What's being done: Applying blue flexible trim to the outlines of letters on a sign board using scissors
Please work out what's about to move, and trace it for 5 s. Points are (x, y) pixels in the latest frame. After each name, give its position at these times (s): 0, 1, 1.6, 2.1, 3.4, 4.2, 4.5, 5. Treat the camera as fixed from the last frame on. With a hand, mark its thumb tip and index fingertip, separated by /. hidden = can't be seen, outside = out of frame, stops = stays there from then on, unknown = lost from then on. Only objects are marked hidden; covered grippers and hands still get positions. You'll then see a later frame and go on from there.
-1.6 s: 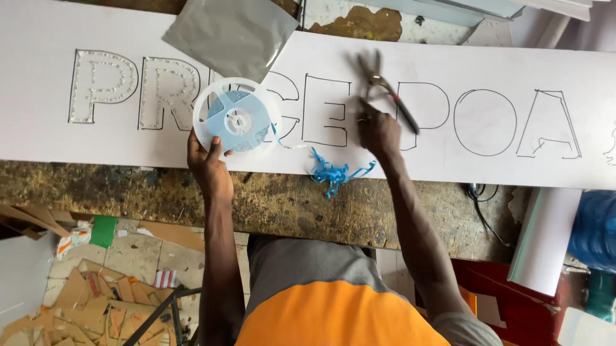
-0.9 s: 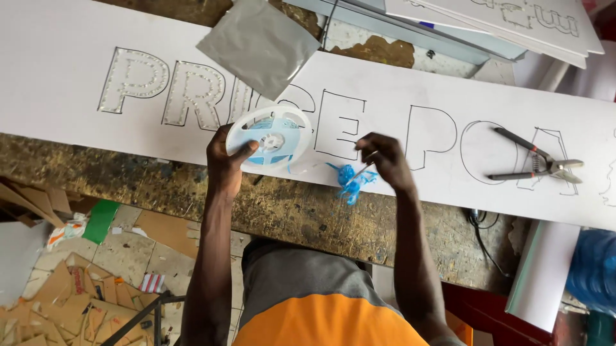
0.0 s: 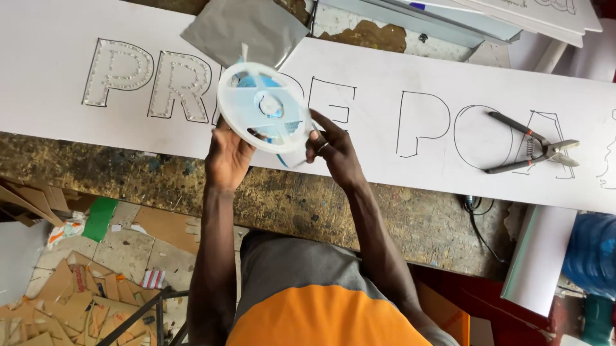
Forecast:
white plastic LED strip reel: (267, 107) (238, 144) outside (91, 208) (153, 142) (159, 137) (111, 165) (124, 166)
blue-backed LED strip: (296, 161) (281, 140) (206, 165) (187, 209) (256, 150) (264, 134) (275, 110) (266, 121)
left hand: (215, 131)/(231, 99) (222, 149)/(219, 142) outside (107, 213)/(76, 219) (172, 162)/(146, 147) (173, 159)/(141, 151) (120, 179)/(105, 175) (137, 178)/(126, 168)
right hand: (312, 133)/(308, 112) (294, 137)/(278, 136) (225, 151)/(212, 150) (183, 214)/(175, 226) (244, 166)/(231, 125) (218, 187)/(195, 157) (285, 133)/(252, 131) (191, 178)/(182, 178)

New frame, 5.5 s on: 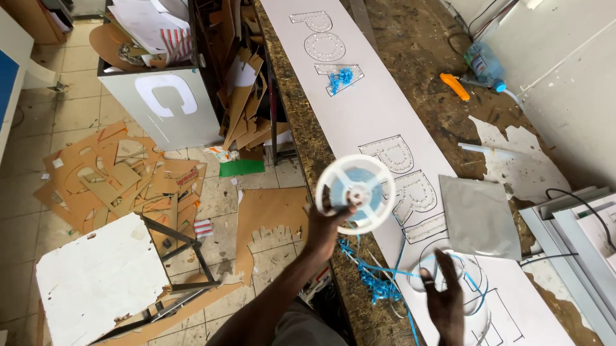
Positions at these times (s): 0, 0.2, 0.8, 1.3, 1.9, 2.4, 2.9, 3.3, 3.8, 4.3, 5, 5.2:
white plastic LED strip reel: (355, 194) (383, 216) (370, 203) (318, 181) (327, 186) (362, 205) (337, 193) (381, 212) (403, 216) (402, 212) (398, 173) (460, 249)
blue-backed LED strip: (448, 279) (453, 279) (456, 286) (438, 269) (435, 273) (450, 286) (443, 270) (457, 280) (459, 282) (457, 272) (549, 300) (549, 300)
left hand: (358, 212)/(341, 183) (379, 228)/(369, 206) (369, 223)/(355, 202) (325, 196)/(318, 186) (331, 199)/(321, 186) (363, 221)/(356, 211) (340, 206)/(326, 188) (380, 227)/(366, 203) (401, 234)/(402, 234) (402, 231)/(387, 214) (373, 204)/(367, 193) (440, 272)/(451, 260)
right hand: (423, 272)/(437, 252) (381, 252)/(381, 236) (401, 254)/(407, 230) (452, 281)/(455, 274) (441, 271)/(432, 266) (374, 257)/(370, 242) (446, 276)/(437, 264) (387, 260)/(376, 260) (387, 261)/(394, 237) (429, 283)/(452, 261) (501, 334)/(515, 328) (443, 285)/(439, 275)

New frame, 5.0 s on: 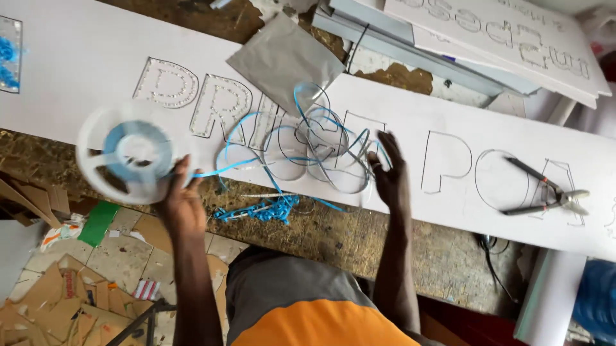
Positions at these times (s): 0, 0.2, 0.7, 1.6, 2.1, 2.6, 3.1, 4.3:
white plastic LED strip reel: (133, 154) (274, 137) (498, 120) stops
blue-backed LED strip: (303, 149) (303, 149) (303, 149) (299, 151) (317, 146) (330, 154) (326, 150) (316, 139)
tangle of blue backing tape: (269, 210) (269, 210) (269, 210) (273, 200) (223, 161) (272, 209) (259, 175) (153, 147)
left hand: (188, 168)/(174, 162) (290, 166)/(290, 143) (256, 152)/(251, 141) (250, 193)/(257, 196) (171, 169)/(164, 133) (269, 194)/(275, 192) (263, 172)/(264, 178) (259, 140)/(264, 119)
right hand: (367, 152)/(372, 134) (307, 163)/(301, 154) (413, 169)/(416, 157) (295, 199)/(291, 197) (365, 166)/(365, 166) (425, 164)/(426, 164) (287, 190)/(279, 163) (282, 136)/(284, 125)

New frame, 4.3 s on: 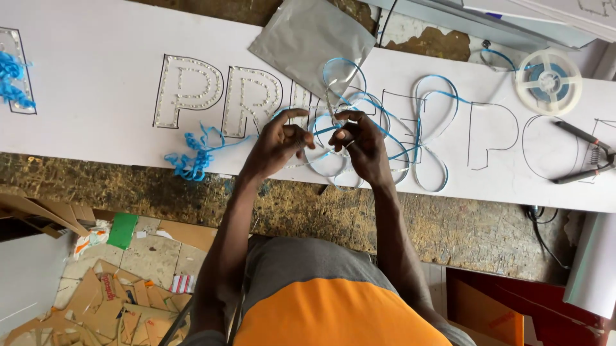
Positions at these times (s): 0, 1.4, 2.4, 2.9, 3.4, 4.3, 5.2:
blue-backed LED strip: (371, 130) (380, 131) (423, 138) (440, 148) (447, 152) (445, 161) (431, 160)
silver foil pouch: (312, 48) (312, 48) (312, 48) (318, 38) stops
left hand: (313, 139)/(310, 114) (322, 140)/(323, 142) (427, 192)/(436, 169) (383, 72)/(375, 43) (375, 160)/(379, 166) (398, 173)/(410, 157) (363, 125)/(358, 117)
right hand: (337, 132)/(335, 119) (321, 152)/(317, 150) (474, 155)/(470, 149) (431, 151)/(420, 149) (380, 180)/(368, 174) (433, 138)/(424, 139) (384, 141)/(377, 138)

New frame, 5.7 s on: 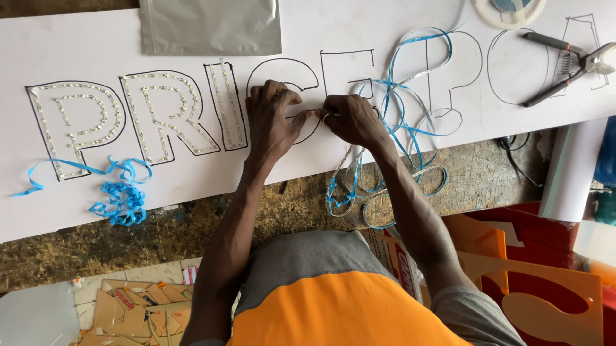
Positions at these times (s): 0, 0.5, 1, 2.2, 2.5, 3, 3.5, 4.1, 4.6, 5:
left hand: (309, 114)/(299, 104) (295, 103)/(297, 102) (270, 122)/(274, 119) (277, 94)/(289, 100) (280, 76)/(280, 83) (297, 79)/(287, 90) (294, 77)/(288, 80) (293, 76)/(290, 81) (279, 76)/(277, 83) (278, 76)/(279, 81)
right hand: (332, 118)/(329, 116) (316, 112)/(315, 115) (304, 123)/(299, 124) (286, 111)/(294, 94) (303, 108)/(296, 95) (309, 94)/(301, 81) (307, 93)/(301, 88) (307, 93)/(303, 89) (320, 111)/(302, 91) (318, 116)/(297, 86)

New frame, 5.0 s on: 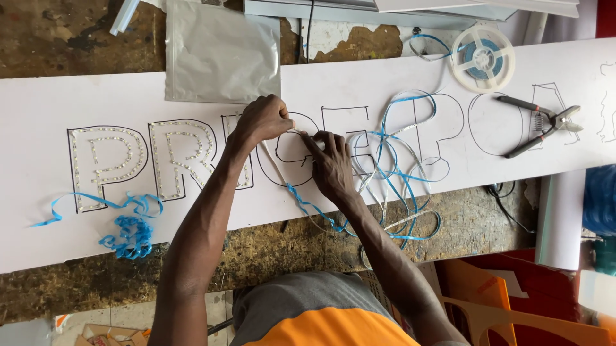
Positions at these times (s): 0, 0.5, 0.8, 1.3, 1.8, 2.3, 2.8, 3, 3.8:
blue-backed LED strip: (390, 171) (391, 172) (392, 171) (391, 174) (389, 171) (391, 177) (389, 179) (390, 183) (391, 186)
left hand: (287, 125)/(287, 129) (279, 128)/(278, 130) (280, 126)/(279, 128) (262, 133)/(265, 136) (268, 137)/(266, 142) (277, 168)/(270, 154) (274, 164)/(272, 159) stops
right hand: (321, 160)/(303, 134) (316, 152)/(298, 131) (313, 154)/(293, 128) (308, 152)/(284, 129) (306, 157)/(277, 129) (305, 152)/(275, 135) (304, 155)/(270, 144) (304, 160)/(272, 151) (296, 198)/(285, 176)

